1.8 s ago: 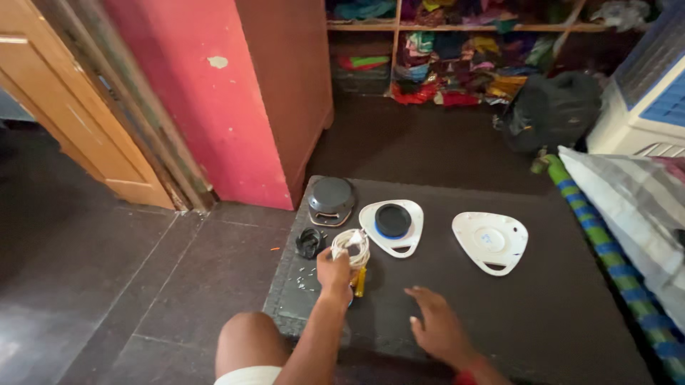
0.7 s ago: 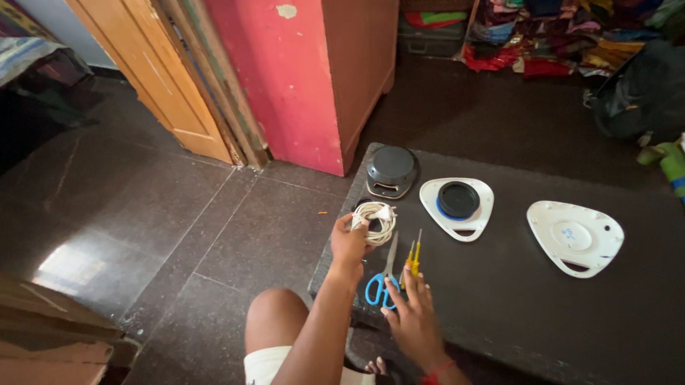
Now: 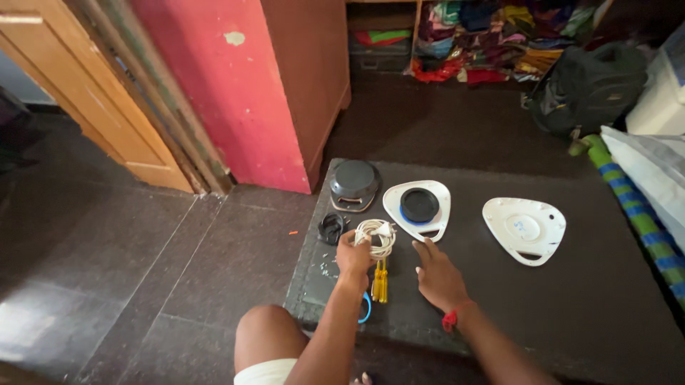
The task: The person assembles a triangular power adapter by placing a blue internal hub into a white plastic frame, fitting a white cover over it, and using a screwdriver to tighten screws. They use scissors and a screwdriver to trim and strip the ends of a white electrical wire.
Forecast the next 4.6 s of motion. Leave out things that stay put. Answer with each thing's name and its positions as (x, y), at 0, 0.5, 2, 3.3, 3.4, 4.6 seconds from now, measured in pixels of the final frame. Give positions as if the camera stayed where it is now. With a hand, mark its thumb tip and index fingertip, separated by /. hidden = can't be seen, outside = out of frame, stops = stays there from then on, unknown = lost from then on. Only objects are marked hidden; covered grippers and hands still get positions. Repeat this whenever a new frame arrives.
coiled white electrical wire: (376, 237) (376, 231) (395, 225) stops
white triangular cover with round hole: (418, 210) (442, 261) (468, 276) (486, 288) (488, 288) (625, 316)
round blue and black socket hub: (418, 204) (437, 256) (462, 273) (491, 290) (491, 290) (430, 280)
left hand: (369, 236)/(360, 231) (372, 231)/(359, 224) (385, 263)/(383, 255) (446, 309)/(433, 283) (445, 308)/(434, 281) (440, 271)/(412, 268)
right hand: (418, 270)/(416, 242) (465, 305)/(464, 285) (495, 345)/(487, 304) (507, 320)/(516, 304) (507, 317)/(516, 303) (529, 276)/(536, 255)

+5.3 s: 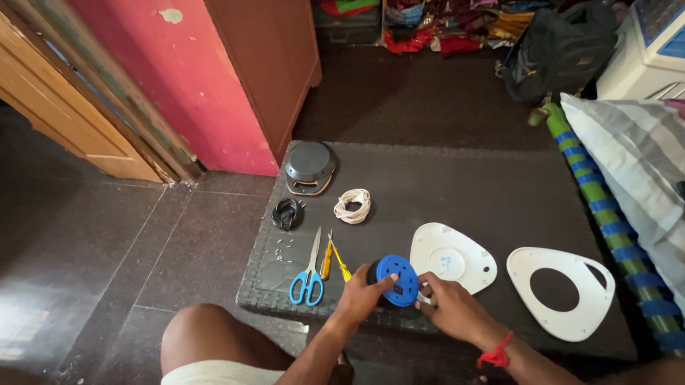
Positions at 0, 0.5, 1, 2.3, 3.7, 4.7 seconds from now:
white triangular cover with round hole: (560, 292) (560, 292) (560, 292) (560, 292) (552, 282) (508, 263)
round blue and black socket hub: (396, 280) (436, 306) (467, 292) (465, 280) (459, 285) (459, 285)
white triangular base plate: (452, 260) (444, 277) (444, 277) (444, 277) (444, 277) (431, 278)
left hand: (394, 277)/(384, 271) (420, 293)/(413, 282) (420, 290)/(416, 270) (413, 319)/(407, 294) (399, 290)/(378, 251) (396, 297)/(390, 259)
right hand: (418, 306)/(419, 286) (439, 292)/(438, 267) (436, 312)/(434, 258) (432, 303)/(447, 251) (528, 303)/(531, 290) (555, 243)/(550, 229)

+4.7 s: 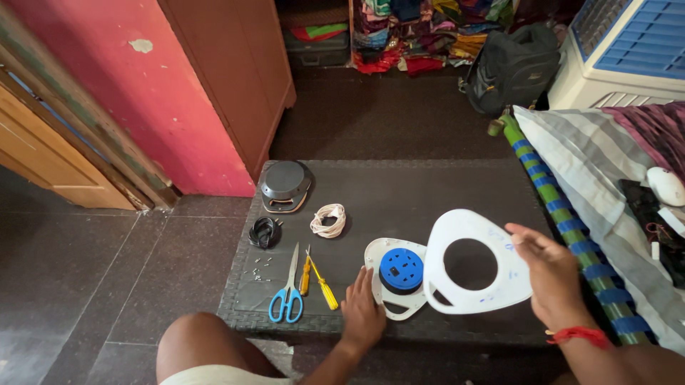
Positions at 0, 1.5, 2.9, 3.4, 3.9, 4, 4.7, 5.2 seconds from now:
white triangular cover with round hole: (475, 263) (423, 289) (424, 290) (424, 289) (423, 292) (424, 290) (414, 282) (410, 285)
round blue and black socket hub: (401, 269) (401, 269) (401, 269) (401, 269) (424, 284) (428, 282) (423, 273) (398, 279)
white triangular base plate: (397, 278) (419, 306) (423, 304) (424, 302) hidden hidden hidden hidden
left hand: (376, 306)/(368, 268) (387, 321)/(382, 323) (392, 317)/(382, 290) (392, 316)/(384, 293) (382, 308)/(380, 303) (380, 304)/(381, 299) (385, 289)/(382, 278) (386, 289)/(382, 279)
right hand: (515, 241)/(511, 229) (446, 267)/(450, 260) (444, 281)/(452, 264) (443, 275)/(447, 261) (445, 274)/(441, 280) (445, 273)/(439, 274) (441, 269)/(429, 267) (443, 264)/(427, 269)

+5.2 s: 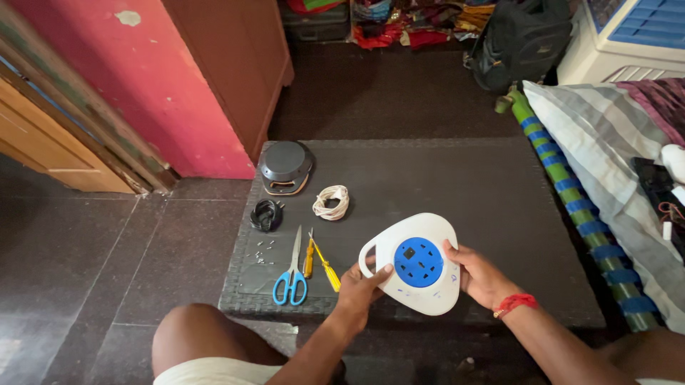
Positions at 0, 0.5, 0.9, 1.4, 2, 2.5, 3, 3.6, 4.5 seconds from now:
yellow screwdriver: (326, 266) (326, 266) (326, 266) (326, 266) (326, 266) (326, 266) (322, 253) (293, 248) (297, 236)
left hand: (390, 268)/(385, 258) (384, 282)/(399, 254) (382, 272)/(394, 246) (391, 276)/(388, 260) (362, 272)/(368, 261) (309, 262)/(306, 256) (282, 271)/(277, 265) (267, 274)/(260, 269) (268, 267)/(262, 263)
right hand: (448, 243)/(431, 248) (473, 247)/(441, 238) (451, 257)/(441, 253) (440, 268)/(443, 264) (452, 257)/(469, 242) (362, 300)/(347, 288) (316, 267)/(324, 252) (284, 263)/(285, 253) (285, 249)/(290, 248)

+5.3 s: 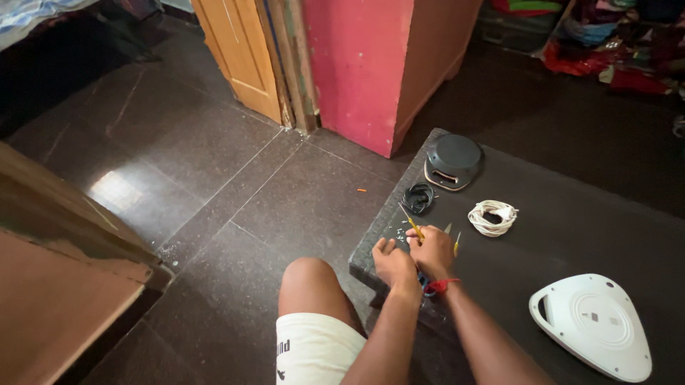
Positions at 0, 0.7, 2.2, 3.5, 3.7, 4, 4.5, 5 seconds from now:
white triangular base plate: (592, 323) (592, 323) (592, 323) (592, 323) (592, 323) (592, 323) (617, 314) (620, 322)
yellow screwdriver: (416, 229) (414, 227) (442, 229) (684, 295) (666, 269) (605, 276) (556, 276) (645, 276)
left hand: (396, 254)/(385, 239) (398, 255)/(384, 242) (430, 264)/(431, 257) (527, 351)/(516, 315) (522, 341)/(516, 305) (515, 305)/(504, 294) (552, 308)/(550, 310) (571, 305)/(562, 298)
right hand: (410, 237)/(411, 234) (408, 239)/(409, 233) (438, 247)/(443, 246) outside/(679, 332) (681, 294)/(666, 301) (617, 303)/(606, 303) (580, 295)/(577, 298) (657, 280)/(659, 281)

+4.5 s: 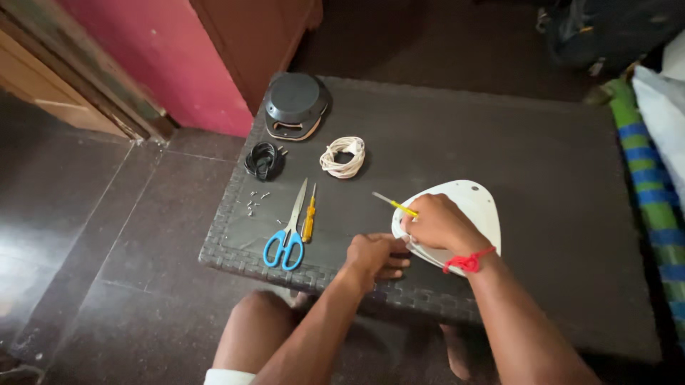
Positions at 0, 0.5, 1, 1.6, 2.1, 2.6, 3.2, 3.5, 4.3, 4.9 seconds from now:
white triangular base plate: (452, 226) (453, 234) (455, 236) (455, 236) (462, 211) (467, 212) stops
yellow screwdriver: (401, 207) (472, 175) (492, 179) (493, 178) (412, 206) (412, 208) (415, 205) (411, 208) (417, 219) (417, 220)
left hand: (400, 241)/(402, 243) (411, 233)/(409, 227) (417, 230)/(414, 218) (415, 226)/(414, 223) (417, 222)/(415, 215) (421, 228)/(419, 219) stops
right hand: (406, 222)/(410, 226) (468, 182)/(473, 182) (490, 190)/(496, 193) (488, 189)/(497, 189) (420, 211)/(420, 209) (421, 212)/(421, 209) (419, 211)/(421, 207) (420, 214)/(423, 209) (427, 220)/(425, 215) (428, 221)/(424, 215)

